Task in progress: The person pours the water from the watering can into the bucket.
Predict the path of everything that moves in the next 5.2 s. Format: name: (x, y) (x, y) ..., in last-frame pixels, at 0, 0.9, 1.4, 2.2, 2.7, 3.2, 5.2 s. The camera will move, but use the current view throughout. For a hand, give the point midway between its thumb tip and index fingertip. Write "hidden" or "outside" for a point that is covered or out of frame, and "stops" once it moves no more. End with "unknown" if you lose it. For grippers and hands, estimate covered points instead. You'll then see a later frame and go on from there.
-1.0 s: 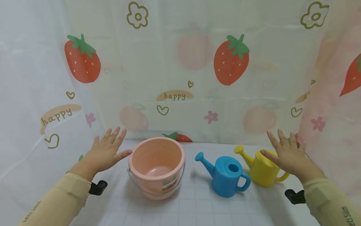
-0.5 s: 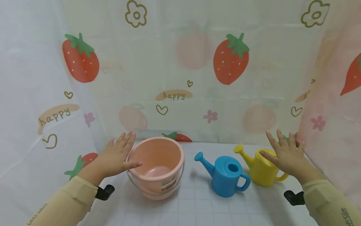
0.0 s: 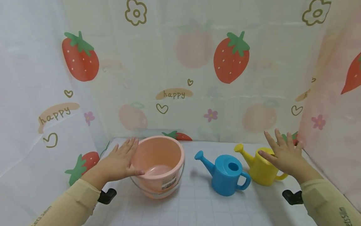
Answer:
blue watering can: (226, 175) (226, 175) (226, 175) (226, 175) (226, 175) (226, 175) (234, 160)
right hand: (254, 140) (250, 142) (250, 142) (247, 152) (241, 160) (236, 170) (246, 159)

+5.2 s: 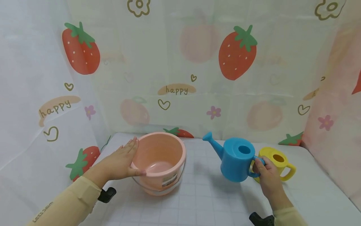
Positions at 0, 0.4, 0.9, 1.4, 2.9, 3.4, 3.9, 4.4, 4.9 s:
blue watering can: (237, 160) (240, 147) (232, 135) (216, 130) (208, 132) (206, 130) stops
right hand: (249, 158) (252, 146) (246, 132) (229, 124) (213, 121) (211, 118) stops

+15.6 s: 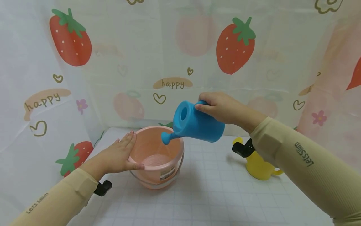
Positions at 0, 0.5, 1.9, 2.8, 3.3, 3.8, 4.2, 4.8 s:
blue watering can: (199, 122) (196, 122) (193, 120) (193, 118) (193, 119) (192, 119) (189, 117) (185, 120)
right hand: (195, 110) (192, 111) (186, 110) (184, 109) (183, 109) (180, 110) (176, 110) (172, 115)

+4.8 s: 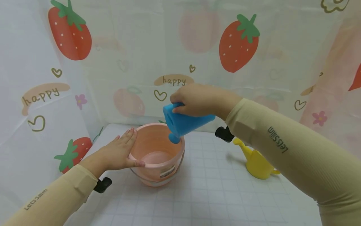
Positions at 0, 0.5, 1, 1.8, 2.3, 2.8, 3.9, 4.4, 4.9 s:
blue watering can: (188, 117) (181, 120) (187, 119) (187, 122) (191, 126) (197, 128) (227, 141) (234, 164) (231, 170)
right hand: (175, 112) (171, 118) (178, 112) (179, 110) (195, 110) (211, 115) (241, 133) (248, 157) (244, 162)

